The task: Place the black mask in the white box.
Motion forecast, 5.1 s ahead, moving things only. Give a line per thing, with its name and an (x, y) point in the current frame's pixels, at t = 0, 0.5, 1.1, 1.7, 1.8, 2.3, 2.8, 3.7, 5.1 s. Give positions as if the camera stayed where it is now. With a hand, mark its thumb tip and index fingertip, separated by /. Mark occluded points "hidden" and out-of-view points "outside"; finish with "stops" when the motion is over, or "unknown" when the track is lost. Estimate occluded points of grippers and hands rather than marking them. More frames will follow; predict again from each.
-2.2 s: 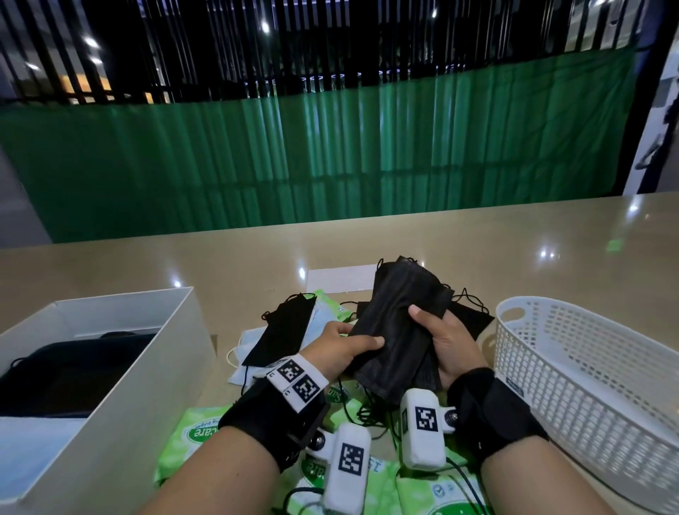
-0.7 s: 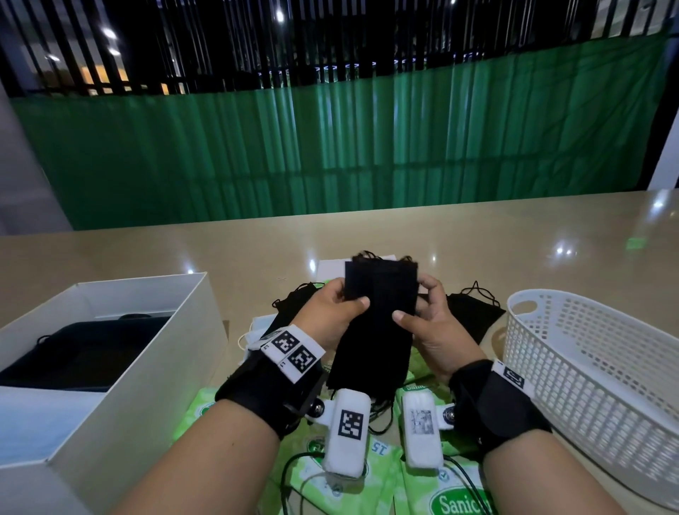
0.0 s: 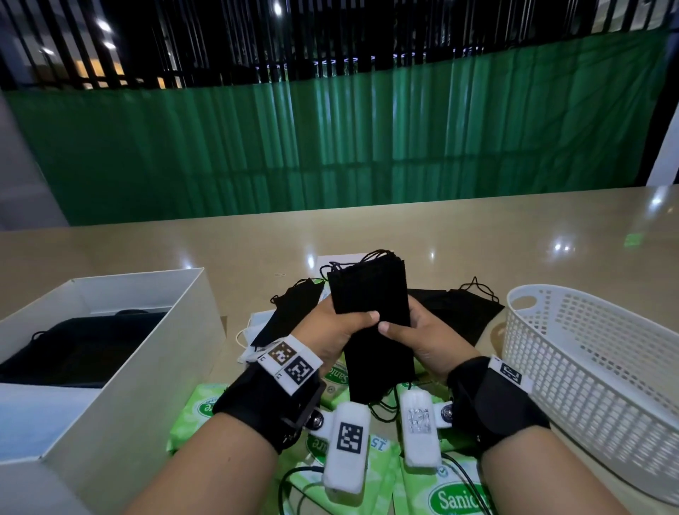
stack of black face masks: (373, 324) (356, 286) (384, 304) (384, 309) (383, 311) (382, 319) (382, 314) (340, 306) (379, 309)
left hand: (373, 315)/(376, 289) (322, 264)/(331, 246) (290, 271)/(291, 269) (311, 317)/(307, 308) (307, 324)/(306, 310) (310, 333)/(301, 317) (306, 327)/(302, 326) (267, 263)/(273, 258) (285, 300)/(283, 288)
right hand: (374, 325)/(372, 296) (403, 294)/(391, 292) (428, 287)/(420, 286) (430, 285)/(415, 286) (428, 287)/(412, 286) (424, 288)/(411, 287) (427, 287)/(411, 284) (444, 286)/(447, 271) (419, 295)/(424, 296)

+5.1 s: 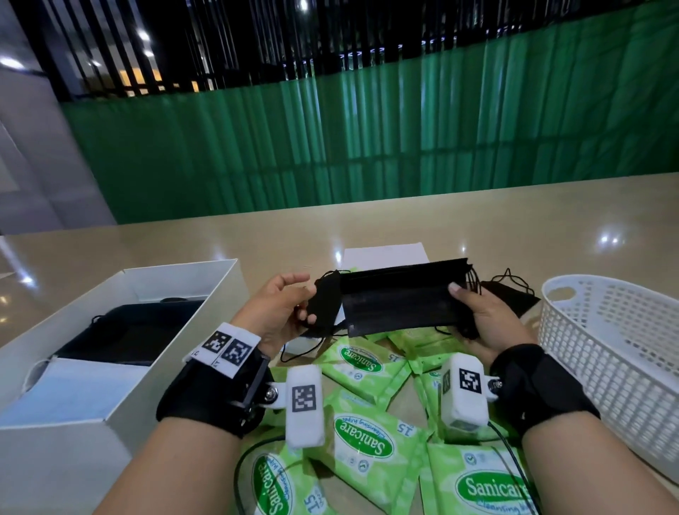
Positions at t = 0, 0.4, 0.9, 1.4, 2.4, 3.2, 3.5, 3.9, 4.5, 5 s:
stack of black face masks: (406, 298) (406, 319) (412, 337) (410, 339) (410, 336) (399, 342) (403, 340) (408, 341) (413, 307) (407, 311)
single black face mask: (326, 302) (326, 302) (328, 293) (327, 295) (393, 246) (402, 324) (406, 326) hidden hidden hidden
left hand: (314, 288)/(311, 277) (309, 311)/(305, 298) (341, 335)/(323, 308) (334, 339)/(319, 318) (320, 257)/(326, 262) (321, 313)/(318, 308) (348, 327)/(337, 334) (353, 323)/(348, 330) (364, 306)/(374, 309) (337, 284)/(327, 290)
right hand: (447, 285)/(452, 286) (445, 296)/(440, 292) (447, 313)/(449, 313) (446, 312)/(443, 312) (452, 309)/(449, 310) (450, 311)/(442, 312) (454, 310)/(445, 315) (436, 306)/(428, 317) (455, 290)/(435, 286) (448, 298)/(439, 299)

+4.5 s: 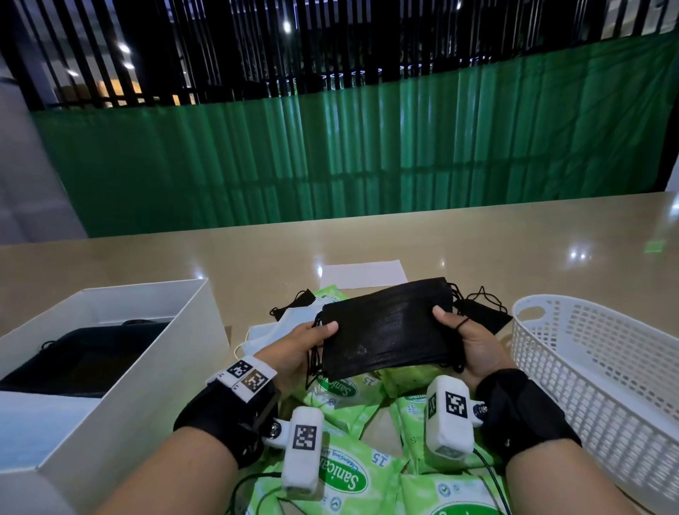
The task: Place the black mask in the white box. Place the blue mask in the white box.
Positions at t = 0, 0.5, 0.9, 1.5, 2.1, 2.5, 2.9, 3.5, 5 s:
stack of black face masks: (387, 329) (381, 332) (381, 328) (353, 329) (352, 318) (335, 284) (138, 254) (110, 325) (101, 360)
left hand: (338, 328)/(348, 331) (311, 305)/(300, 312) (310, 294)/(325, 280) (285, 297)/(294, 283) (304, 278)/(308, 247) (218, 225)/(227, 201) outside outside (269, 335)/(271, 329)
right hand: (427, 312)/(409, 307) (423, 318)/(414, 319) (448, 315)/(431, 316) (432, 333)/(428, 312) (401, 339)/(412, 346) (428, 276)/(410, 271) (275, 250)/(269, 236) (182, 297)/(158, 299) (347, 320)/(348, 324)

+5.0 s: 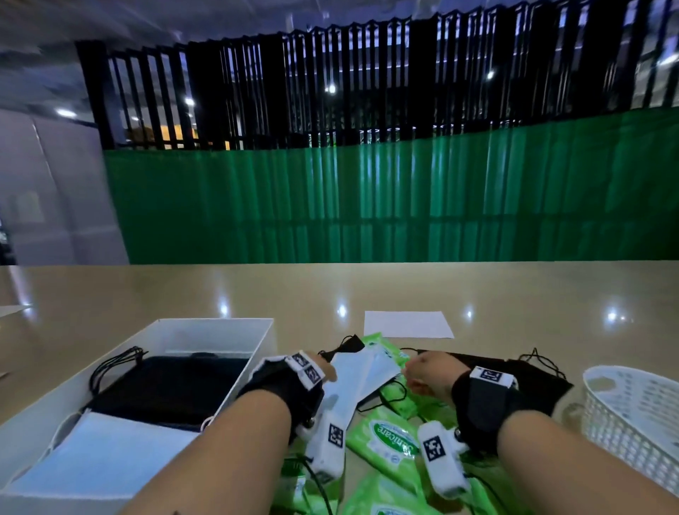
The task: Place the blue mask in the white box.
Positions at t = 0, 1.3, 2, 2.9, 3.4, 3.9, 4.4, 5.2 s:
single blue face mask: (348, 380) (411, 364) (446, 354) (443, 358) (441, 361) (455, 372) hidden hidden
stack of blue face masks: (371, 374) (371, 374) (360, 383) (371, 386) (373, 305) (417, 356) (424, 353) (422, 366)
left hand: (329, 381)/(327, 374) (393, 358)/(398, 352) (345, 390)/(321, 397) (349, 412)/(344, 405) (366, 344)/(365, 321) (402, 375)/(406, 355) (394, 358)/(396, 366) (426, 360)/(383, 317)
right hand: (404, 373)/(407, 377) (417, 363)/(396, 379) (455, 365)/(450, 359) (449, 367)/(444, 361) (450, 378)/(441, 349) (444, 349)/(426, 354) (443, 353)/(428, 351) (419, 373)/(402, 358)

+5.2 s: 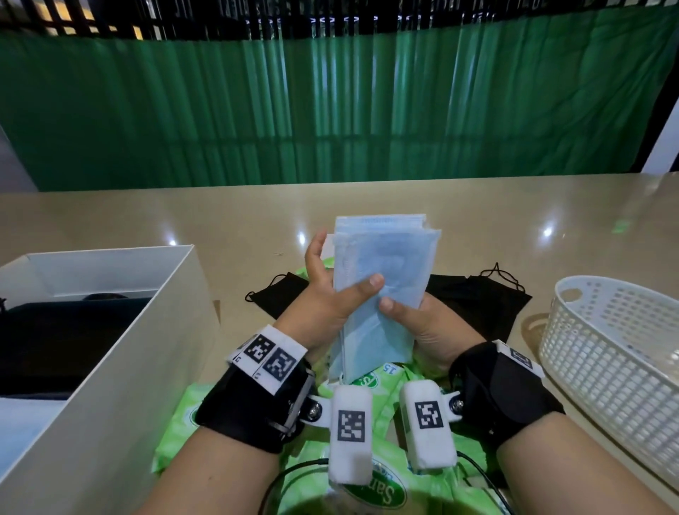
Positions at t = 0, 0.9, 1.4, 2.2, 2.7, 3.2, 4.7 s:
stack of blue face masks: (380, 289) (302, 265) (316, 271) (320, 284) (314, 278) (327, 271) (299, 258)
left hand: (384, 283)/(333, 234) (273, 251)/(300, 248) (286, 253)/(320, 251) (293, 264)/(326, 267) (289, 257)/(327, 257) (299, 253)/(340, 255) (266, 242)/(302, 235)
right hand: (375, 299)/(356, 282) (418, 280)/(421, 279) (379, 303)/(380, 308) (375, 295)/(378, 297) (390, 282)/(392, 278) (402, 277)/(377, 263) (385, 314)/(370, 314)

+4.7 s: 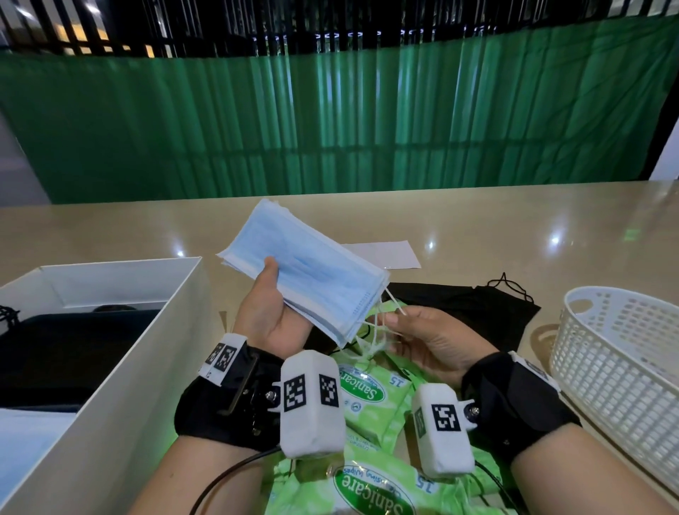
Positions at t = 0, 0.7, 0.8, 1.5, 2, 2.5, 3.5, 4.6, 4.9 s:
stack of blue face masks: (306, 271) (394, 261) (397, 264) (372, 310) (373, 309) (393, 284) (400, 276) (377, 311) (379, 311)
left hand: (272, 254)/(308, 247) (326, 256)/(336, 245) (317, 252)/(319, 243) (332, 285)/(343, 257) (341, 288)/(306, 293) (305, 256)/(302, 249) (315, 278)/(304, 243) (315, 220)/(353, 266) (348, 278)/(340, 282)
right hand: (392, 327)/(377, 327) (433, 278)/(424, 265) (439, 277)/(431, 264) (420, 287)/(402, 276) (422, 285)/(401, 275) (440, 280)/(415, 267) (438, 276)/(421, 273) (422, 290)/(399, 286) (422, 291)/(401, 286)

